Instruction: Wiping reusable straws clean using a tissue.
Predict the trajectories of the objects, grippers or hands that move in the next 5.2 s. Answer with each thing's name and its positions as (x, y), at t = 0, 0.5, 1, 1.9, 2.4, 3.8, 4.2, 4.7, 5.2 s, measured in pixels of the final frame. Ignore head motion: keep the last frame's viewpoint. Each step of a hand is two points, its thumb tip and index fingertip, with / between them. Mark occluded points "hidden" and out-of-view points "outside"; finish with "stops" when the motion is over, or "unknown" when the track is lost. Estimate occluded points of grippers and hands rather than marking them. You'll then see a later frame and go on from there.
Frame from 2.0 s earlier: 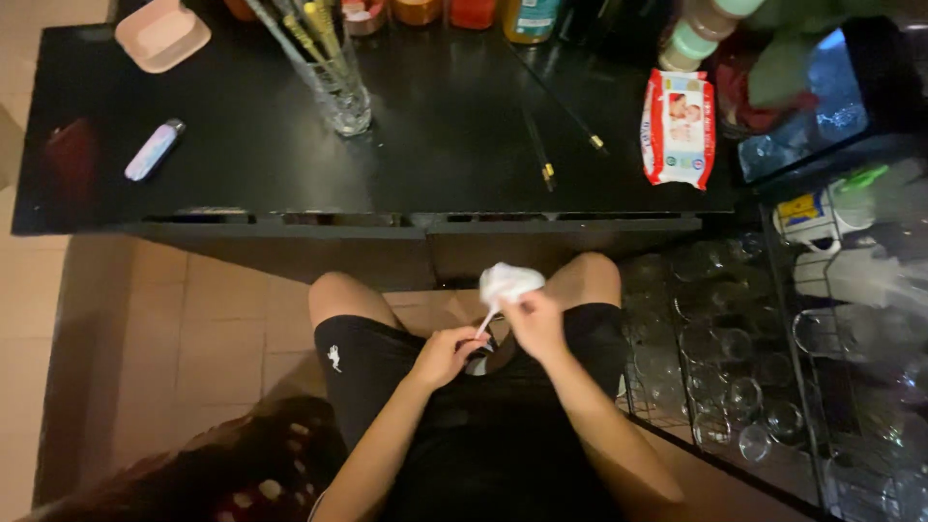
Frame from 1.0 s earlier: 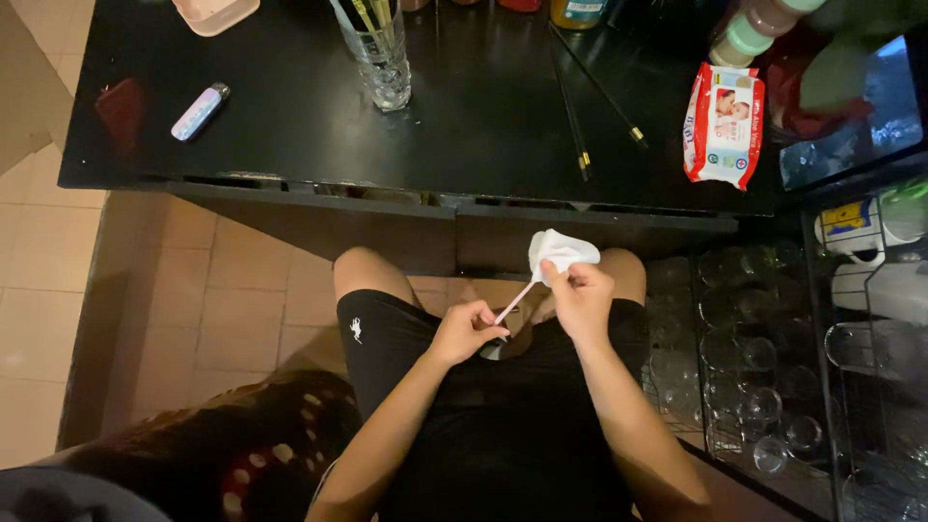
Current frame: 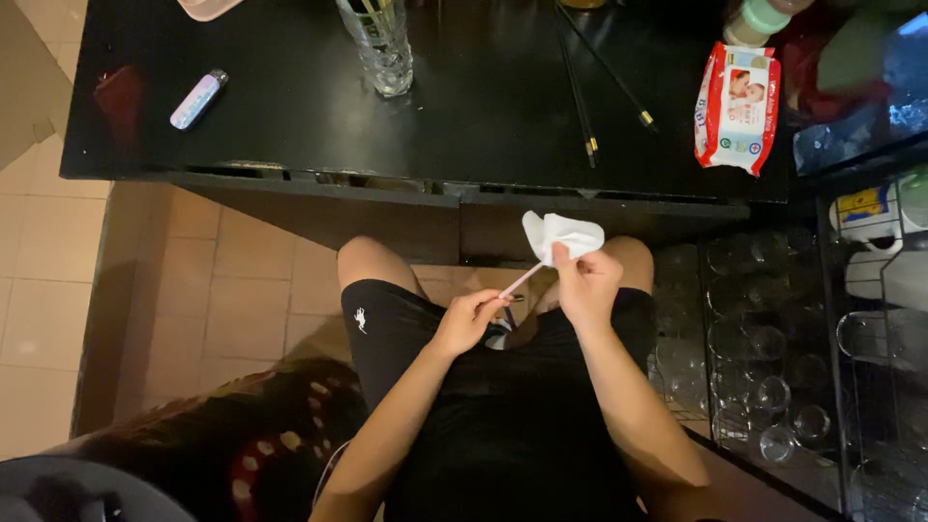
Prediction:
white tissue: (563, 236) (521, 266) (557, 221) (582, 219) (518, 287) (561, 236) (548, 257) (570, 245) (576, 232)
right hand: (556, 246)/(555, 245) (514, 277)/(520, 287) (544, 235)/(545, 239) (563, 234)/(563, 233) (512, 299)/(520, 303) (557, 249)/(554, 248) (537, 272)/(538, 272) (560, 260)/(559, 259) (558, 248)/(557, 247)

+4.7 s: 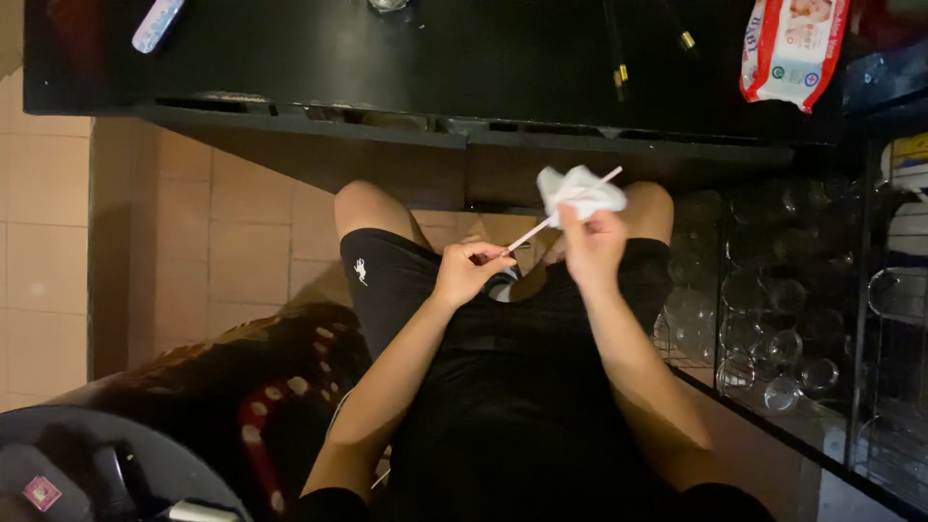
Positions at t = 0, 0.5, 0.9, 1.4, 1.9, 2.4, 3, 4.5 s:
white tissue: (580, 193) (587, 178) (561, 189) (612, 159) (521, 230) (613, 162) (523, 218) (573, 177)
pink straw: (560, 215) (550, 211) (551, 202) (561, 200) (540, 201) (562, 202) (539, 189) (539, 212)
right hand: (568, 210)/(567, 208) (567, 197)/(566, 195) (546, 211)/(548, 212) (587, 179)/(588, 180) (511, 242)/(513, 241) (591, 179)/(595, 177) (512, 234)/(513, 230) (554, 200)/(554, 198)

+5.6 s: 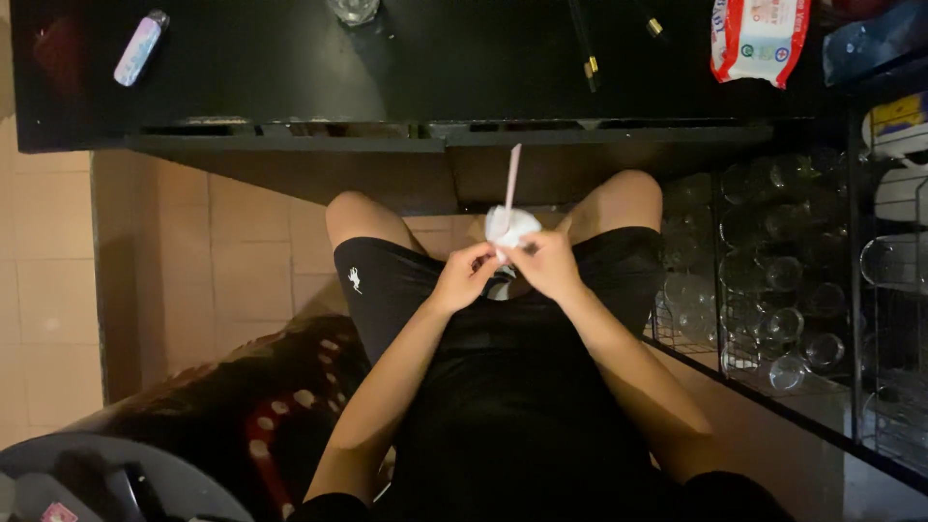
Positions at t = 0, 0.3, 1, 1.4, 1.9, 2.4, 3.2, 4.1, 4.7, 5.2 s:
white tissue: (510, 228) (579, 179) (525, 225) (588, 163) (524, 217) (571, 182) (593, 168) (572, 179) (595, 168) (523, 235)
pink straw: (509, 200) (541, 215) (543, 197) (551, 201) (539, 198) (547, 212) (556, 207) (546, 209) (557, 212) (546, 194)
right hand: (508, 243)/(511, 240) (557, 203)/(556, 200) (519, 238)/(520, 237) (579, 174)/(575, 173) (525, 232)/(526, 233) (556, 200)/(554, 203) (572, 185)/(572, 189) (555, 195)/(556, 200) (571, 179)/(572, 169) (515, 243)/(517, 233)

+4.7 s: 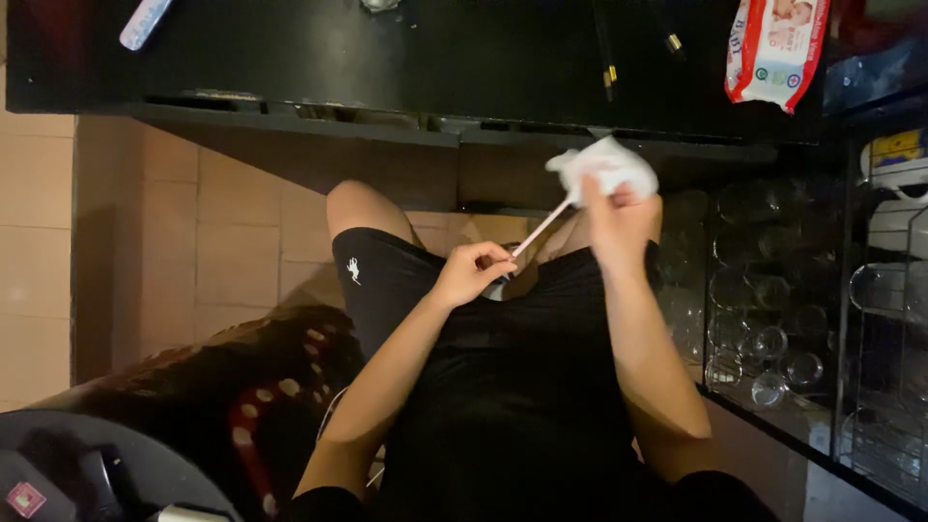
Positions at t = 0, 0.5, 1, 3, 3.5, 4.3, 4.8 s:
white tissue: (605, 170) (525, 232) (691, 169) (544, 235) (562, 230) (603, 192) (589, 197)
pink straw: (558, 212) (549, 193) (551, 192) (603, 29) stops
left hand: (511, 264)/(510, 259) (506, 260)/(507, 255) (500, 257)/(506, 252) outside (477, 229)/(476, 233) (499, 254)/(513, 254) (502, 258)/(516, 260)
right hand: (580, 179)/(581, 169) (516, 240)/(518, 230) (713, 179)/(704, 145) (556, 225)/(542, 217) (576, 226)/(557, 213) (588, 193)/(589, 181) (576, 204)/(575, 191)

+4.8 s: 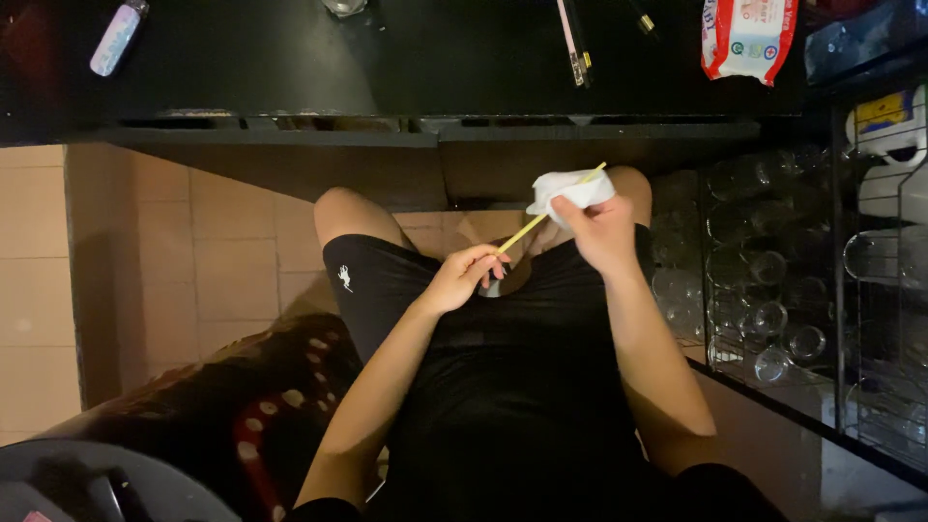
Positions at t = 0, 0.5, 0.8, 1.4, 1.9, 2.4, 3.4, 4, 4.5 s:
white tissue: (571, 193) (575, 186) (518, 231) (529, 217) (579, 173) (505, 240) (494, 250) (494, 250) (517, 228)
yellow straw: (548, 210) (545, 209) (531, 206) (529, 207) (538, 210) (501, 205) (429, 229) (432, 229) (525, 213)
left hand: (492, 260)/(507, 260) (488, 258)/(503, 259) (498, 265)/(500, 260) (499, 267)/(494, 260) (501, 269)/(488, 265) (500, 271)/(496, 267) (420, 224)/(418, 218) (420, 225)/(419, 216) (476, 257)/(479, 237)
right hand: (558, 200)/(557, 188) (565, 189)/(565, 182) (509, 239)/(510, 228) (518, 224)/(519, 215) (561, 179)/(561, 171) (495, 249)/(498, 243) (484, 260)/(487, 255) (484, 261)/(491, 260) (507, 233)/(506, 226)

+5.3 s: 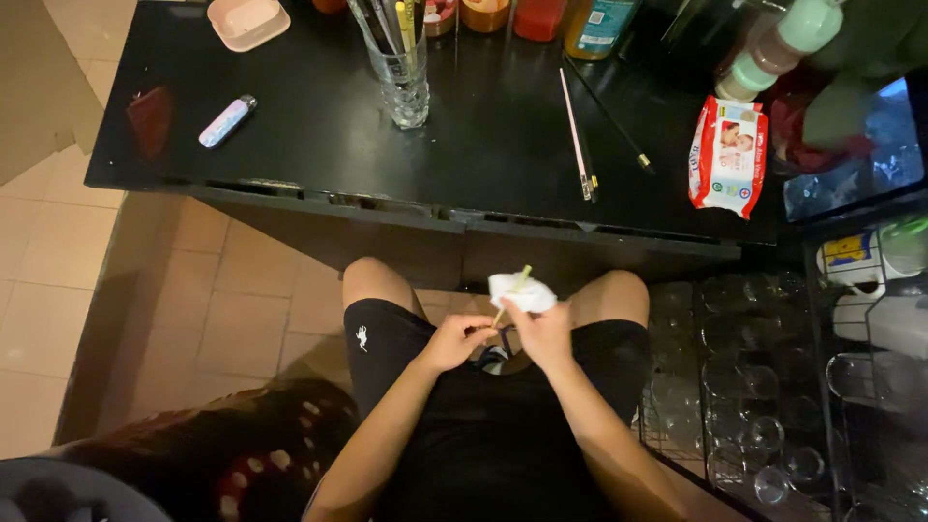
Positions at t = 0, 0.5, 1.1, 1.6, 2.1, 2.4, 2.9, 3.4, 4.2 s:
white tissue: (522, 293) (562, 268) (528, 288) (537, 288) (563, 266) (544, 282) (578, 267) (500, 315) (508, 302)
yellow straw: (510, 297) (532, 294) (528, 286) (525, 293) (528, 286) (522, 293) (537, 290) (504, 302) (519, 285)
left hand: (495, 335)/(499, 330) (497, 341)/(493, 337) (489, 324)/(492, 317) (491, 330)/(471, 328) (487, 326)/(489, 321) (484, 325)/(494, 321) (487, 324)/(492, 322) (484, 327)/(490, 326) (490, 329)/(484, 328)
right hand: (507, 302)/(510, 292) (555, 267)/(552, 258) (520, 296)/(520, 286) (526, 292)/(528, 286) (543, 272)/(548, 261) (533, 286)/(537, 277) (567, 269)/(569, 261) (488, 323)/(489, 313) (503, 306)/(507, 296)

